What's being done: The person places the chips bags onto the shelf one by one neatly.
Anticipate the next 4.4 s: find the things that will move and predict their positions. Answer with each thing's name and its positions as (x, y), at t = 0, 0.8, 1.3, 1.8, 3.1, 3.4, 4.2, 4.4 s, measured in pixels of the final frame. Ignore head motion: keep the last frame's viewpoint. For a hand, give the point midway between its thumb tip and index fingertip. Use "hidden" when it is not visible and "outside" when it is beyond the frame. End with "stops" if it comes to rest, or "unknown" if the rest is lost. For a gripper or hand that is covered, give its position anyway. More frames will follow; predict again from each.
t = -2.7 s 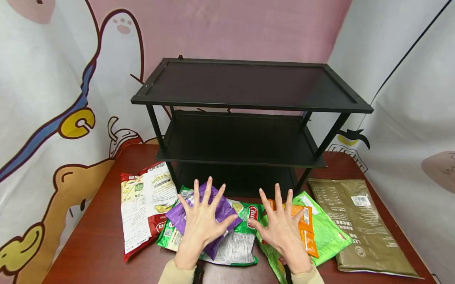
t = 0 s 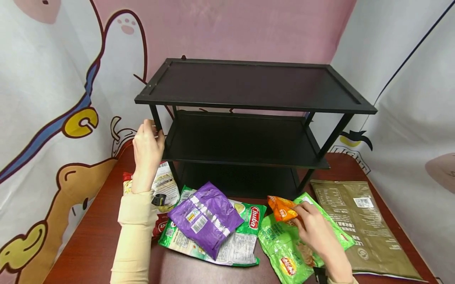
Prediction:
orange corn chips bag: (286, 211) (287, 216) (290, 224) (287, 229) (278, 215) (279, 203) (292, 129) (297, 92)
right hand: (298, 216) (310, 200) (312, 207) (301, 216) (285, 225) (285, 215) (302, 142) (304, 111)

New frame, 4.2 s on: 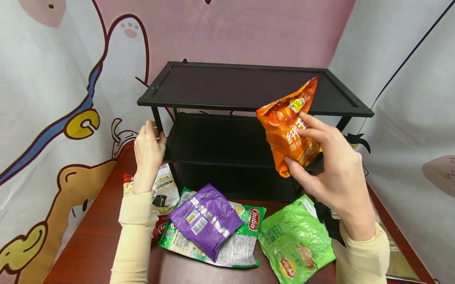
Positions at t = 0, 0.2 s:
orange corn chips bag: (291, 130) (296, 95)
right hand: (301, 143) (303, 113)

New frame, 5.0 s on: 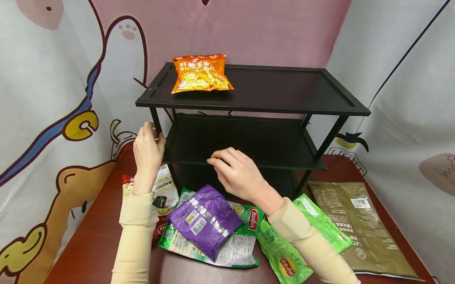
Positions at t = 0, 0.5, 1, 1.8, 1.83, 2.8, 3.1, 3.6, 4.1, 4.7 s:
purple Krax chips bag: (205, 222) (204, 222) (202, 225) (201, 223) (201, 223) (211, 218) (212, 218) (212, 218) (213, 212) (212, 219)
right hand: (216, 165) (215, 215) (219, 242) (220, 229) (220, 229) (223, 216) (224, 211) (232, 211) (238, 204) (234, 207)

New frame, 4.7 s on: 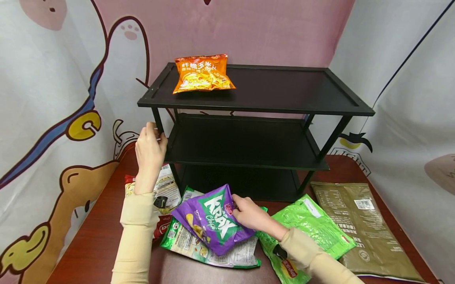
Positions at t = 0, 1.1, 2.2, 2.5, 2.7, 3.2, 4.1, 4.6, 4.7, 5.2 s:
purple Krax chips bag: (214, 219) (207, 226) (208, 229) (207, 229) (208, 230) (208, 223) (215, 224) stops
right hand: (236, 208) (219, 239) (219, 238) (219, 246) (221, 244) (225, 234) (214, 233) (214, 237) (215, 235) (209, 243)

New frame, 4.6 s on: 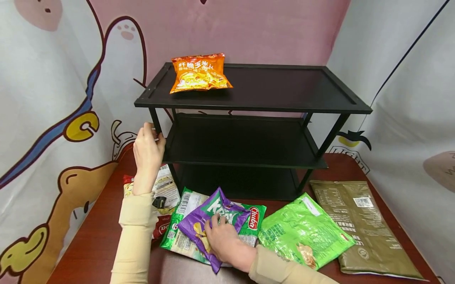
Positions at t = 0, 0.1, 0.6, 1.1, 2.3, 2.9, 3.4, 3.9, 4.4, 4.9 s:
purple Krax chips bag: (215, 226) (215, 225) (214, 223) (214, 218) (217, 197) (247, 165) (293, 100) (286, 92) stops
right hand: (213, 237) (214, 235) (208, 242) (219, 241) (227, 212) (260, 180) (303, 122) (299, 104) (294, 105) (292, 105)

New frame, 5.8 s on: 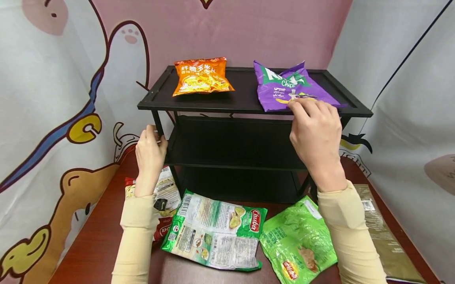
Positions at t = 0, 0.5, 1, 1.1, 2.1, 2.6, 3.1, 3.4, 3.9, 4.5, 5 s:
purple Krax chips bag: (293, 89) (286, 84) stops
large olive-brown snack bag: (378, 234) (378, 234) (378, 234) (378, 234) (378, 234) (378, 234) (362, 227) (363, 228) (363, 227) (365, 220) (367, 200)
right hand: (300, 105) (281, 107) (278, 104) (279, 104) (337, 134) (352, 168) (337, 202) (333, 202) (332, 204) (347, 196) (356, 184)

